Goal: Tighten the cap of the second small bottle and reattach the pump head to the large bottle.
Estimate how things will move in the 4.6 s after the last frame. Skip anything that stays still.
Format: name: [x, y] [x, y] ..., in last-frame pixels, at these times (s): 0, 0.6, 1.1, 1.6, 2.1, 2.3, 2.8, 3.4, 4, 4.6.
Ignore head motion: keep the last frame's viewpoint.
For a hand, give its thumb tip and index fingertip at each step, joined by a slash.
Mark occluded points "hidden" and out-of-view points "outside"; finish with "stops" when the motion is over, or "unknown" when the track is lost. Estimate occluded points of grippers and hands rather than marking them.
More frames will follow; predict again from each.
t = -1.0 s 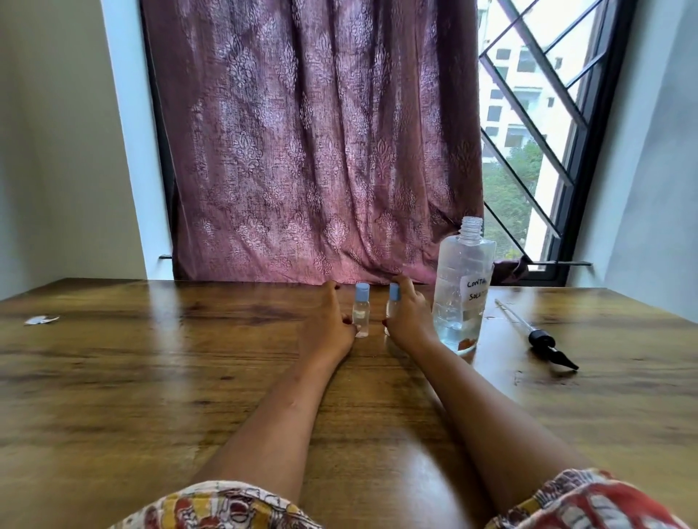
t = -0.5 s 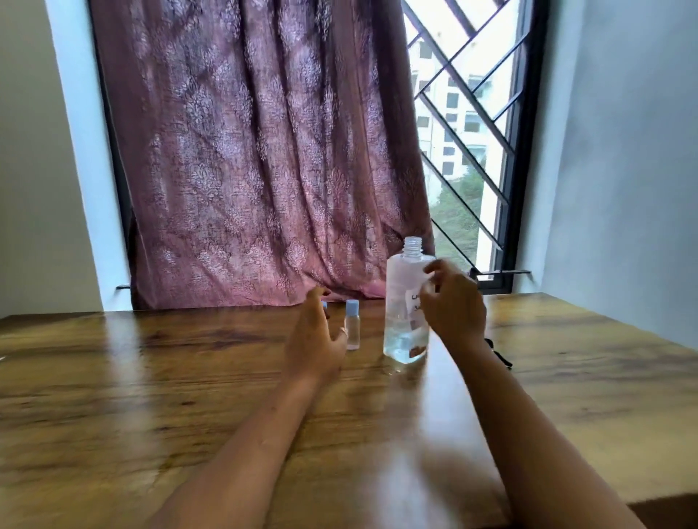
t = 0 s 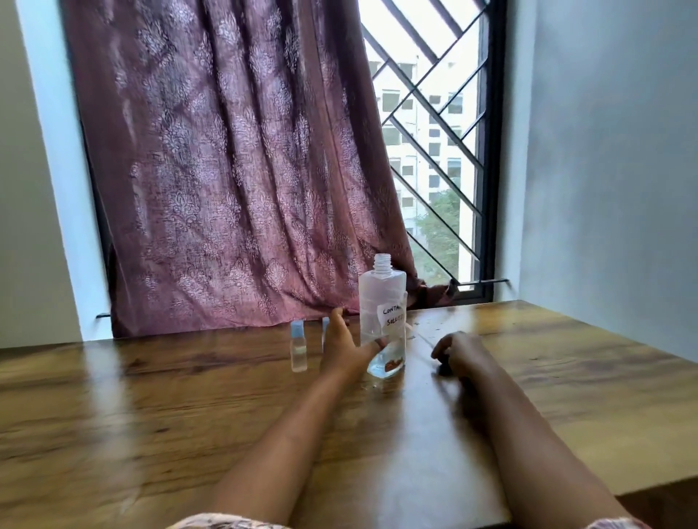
large clear labeled bottle: [383, 320] [382, 320] [376, 322] [379, 323] [378, 324] [397, 325] [385, 325] [386, 326] [389, 325] [394, 325]
black pump head with tube: [445, 358] [454, 282] [490, 176] [478, 158] [451, 147] [408, 189] [391, 250] [386, 252] [389, 250] [398, 252]
left hand: [388, 338]/[344, 308] [389, 338]/[363, 316] [381, 343]/[359, 321] [382, 344]/[360, 319] [381, 343]/[359, 317] [395, 348]/[369, 312] [391, 343]/[364, 314] [392, 336]/[364, 310] [396, 336]/[365, 309] [400, 340]/[376, 309]
right hand: [455, 366]/[433, 361] [435, 289]/[452, 276] [463, 171]/[477, 174] [453, 157]/[462, 159] [428, 154]/[436, 157] [392, 204]/[399, 200] [372, 260]/[378, 254] [371, 263]/[388, 245] [380, 255]/[374, 248] [392, 261]/[388, 243]

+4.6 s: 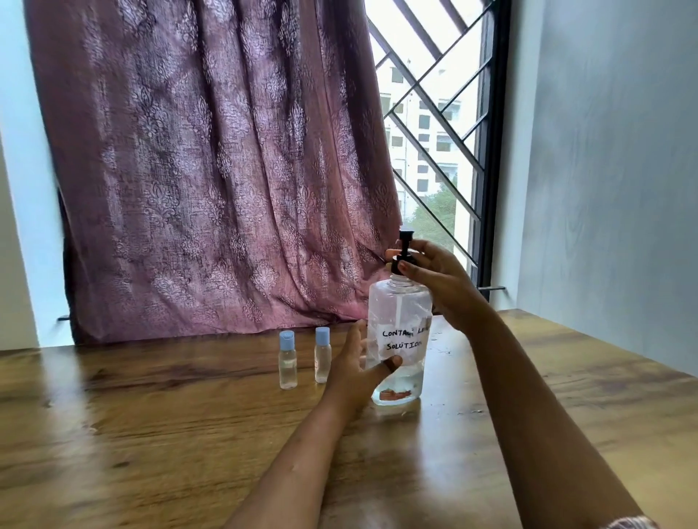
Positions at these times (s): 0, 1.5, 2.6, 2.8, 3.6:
left hand: [405, 356]/[378, 320] [418, 364]/[385, 330] [417, 363]/[384, 329] [417, 365]/[381, 332] [406, 354]/[375, 327]
right hand: [399, 268]/[394, 247] [389, 269]/[383, 254] [387, 271]/[383, 260] [394, 276]/[383, 259] [394, 283]/[396, 254]

